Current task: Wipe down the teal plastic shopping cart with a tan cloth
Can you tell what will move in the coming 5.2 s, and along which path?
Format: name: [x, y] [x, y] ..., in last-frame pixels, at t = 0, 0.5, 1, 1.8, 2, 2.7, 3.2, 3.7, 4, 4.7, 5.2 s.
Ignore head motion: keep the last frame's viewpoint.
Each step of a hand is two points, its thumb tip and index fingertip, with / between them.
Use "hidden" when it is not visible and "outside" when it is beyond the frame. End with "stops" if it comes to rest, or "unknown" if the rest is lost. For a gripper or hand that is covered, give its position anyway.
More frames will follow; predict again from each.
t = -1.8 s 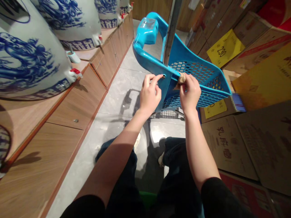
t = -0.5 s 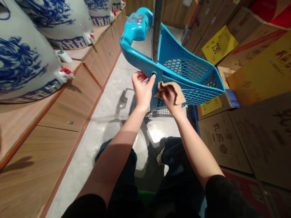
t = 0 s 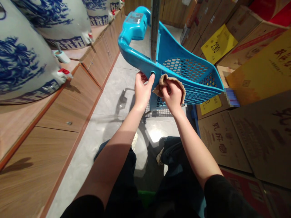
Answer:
tan cloth: [172, 87] [165, 89] [162, 92] [163, 89] [164, 86] [161, 90] [159, 95] [157, 97] [157, 97] [157, 98] [159, 96]
left hand: [155, 73]/[149, 73] [155, 73]/[148, 73] [154, 74]/[146, 77] [151, 78]/[147, 75] [145, 82]/[149, 74] [144, 85]/[147, 83] [149, 92]/[146, 93] [149, 94]/[146, 94] [149, 93]/[146, 94] [147, 92]/[145, 93] [147, 91]/[147, 93]
right hand: [162, 89]/[159, 83] [161, 88]/[158, 84] [160, 90]/[157, 87] [162, 88]/[158, 85] [162, 87]/[158, 85] [160, 91]/[157, 89] [161, 95]/[158, 96] [157, 100]/[158, 102] [157, 100]/[156, 99] [152, 99]/[154, 96] [167, 90]/[171, 89]

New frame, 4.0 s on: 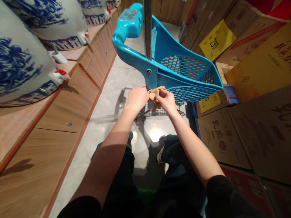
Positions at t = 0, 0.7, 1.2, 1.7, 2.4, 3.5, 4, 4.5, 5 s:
tan cloth: [155, 96] [155, 97] [157, 95] [187, 90] [182, 90] [157, 93] [156, 90] [157, 87] [156, 85]
teal plastic shopping cart: [168, 64] [167, 64] [168, 64] [171, 64] [171, 63] [171, 64] [171, 64] [172, 63] [174, 64]
left hand: [147, 93]/[144, 93] [144, 92]/[143, 93] [145, 90]/[144, 92] [150, 84]/[152, 78] [151, 80]/[150, 79] [150, 81]/[151, 80] [151, 81]/[151, 81] [149, 83]/[153, 81] [148, 84]/[154, 82]
right hand: [154, 99]/[154, 98] [150, 99]/[152, 95] [164, 89]/[169, 88] [193, 87]/[199, 86] [182, 88]/[185, 85] [157, 95]/[154, 97] [157, 90]/[154, 86] [161, 87]/[156, 84] [156, 87]/[153, 90]

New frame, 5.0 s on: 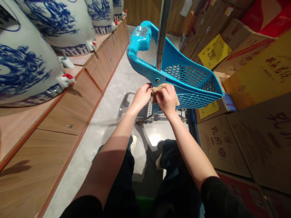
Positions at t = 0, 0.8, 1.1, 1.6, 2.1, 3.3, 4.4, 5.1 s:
tan cloth: [157, 91] [160, 89] [155, 96] [164, 79] [160, 82] [160, 92] [160, 93] [161, 105]
left hand: [150, 89]/[156, 88] [152, 86]/[155, 90] [153, 86]/[155, 89] [154, 85]/[156, 88] [158, 84]/[149, 79] [159, 91]/[158, 87] [159, 95]/[164, 93] [157, 107]/[164, 105]
right hand: [157, 92]/[155, 95] [159, 91]/[155, 90] [156, 94]/[154, 94] [155, 93]/[153, 81] [161, 91]/[154, 80] [173, 90]/[173, 77] [176, 91]/[174, 78] [178, 94]/[176, 78]

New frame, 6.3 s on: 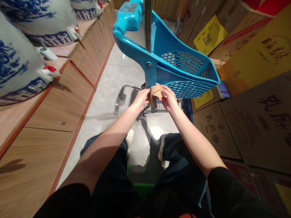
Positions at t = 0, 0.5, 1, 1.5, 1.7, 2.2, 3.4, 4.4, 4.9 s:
tan cloth: [156, 93] [154, 89] [156, 97] [154, 91] [153, 89] [154, 102] [150, 98] hidden hidden
teal plastic shopping cart: [167, 59] [167, 59] [167, 59] [167, 59] [167, 59] [169, 60] [170, 61] [170, 63] [173, 63]
left hand: [151, 90]/[152, 92] [152, 91]/[153, 82] [150, 94]/[156, 92] [151, 94]/[153, 88] [150, 91]/[152, 90] [149, 84]/[149, 77] [146, 84]/[150, 78] [153, 85]/[151, 83] [155, 86]/[152, 84]
right hand: [159, 89]/[159, 87] [158, 87]/[156, 88] [157, 88]/[157, 88] [150, 99]/[149, 91] [151, 95]/[148, 89] [153, 103]/[151, 101] [152, 102]/[149, 100] unknown

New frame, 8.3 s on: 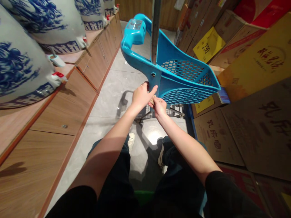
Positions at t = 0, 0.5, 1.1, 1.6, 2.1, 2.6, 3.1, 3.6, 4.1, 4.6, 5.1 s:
tan cloth: [154, 100] [155, 93] [159, 86] [160, 82] [163, 79] [163, 77] [165, 78] [167, 82] [164, 87] [161, 96] [158, 98]
left hand: [155, 87]/[151, 88] [155, 86]/[152, 87] [157, 84]/[152, 89] [156, 84]/[152, 89] [154, 80]/[153, 91] [153, 80]/[154, 90] [153, 92]/[153, 89] stops
right hand: [149, 93]/[155, 98] [153, 87]/[158, 91] [162, 82]/[165, 86] [162, 76]/[167, 81] [164, 74]/[171, 79] [166, 73]/[169, 78] [170, 73]/[169, 75] [171, 80]/[171, 81] [165, 86]/[166, 89] [164, 95]/[168, 98] [155, 102]/[162, 98]

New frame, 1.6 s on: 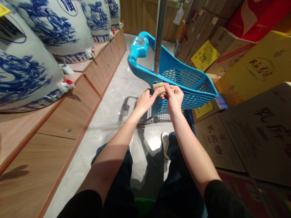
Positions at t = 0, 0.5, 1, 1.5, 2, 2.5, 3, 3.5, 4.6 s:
tan cloth: [161, 88] [164, 86] [164, 85] [166, 86] [167, 89] [164, 93] [162, 102] [159, 104] [161, 113]
teal plastic shopping cart: [173, 76] [173, 74] [174, 75] [173, 75] [173, 76] [172, 77] [170, 77] [167, 77] [167, 79]
left hand: [157, 90]/[153, 95] [156, 87]/[154, 96] [155, 87]/[155, 96] [154, 97]/[154, 95] stops
right hand: [163, 84]/[167, 88] [164, 82]/[170, 87] [166, 81]/[169, 85] [170, 81]/[168, 83] [171, 87]/[171, 88] [165, 92]/[167, 95] [164, 101]/[168, 103] [156, 107]/[162, 103] [161, 108]/[159, 109]

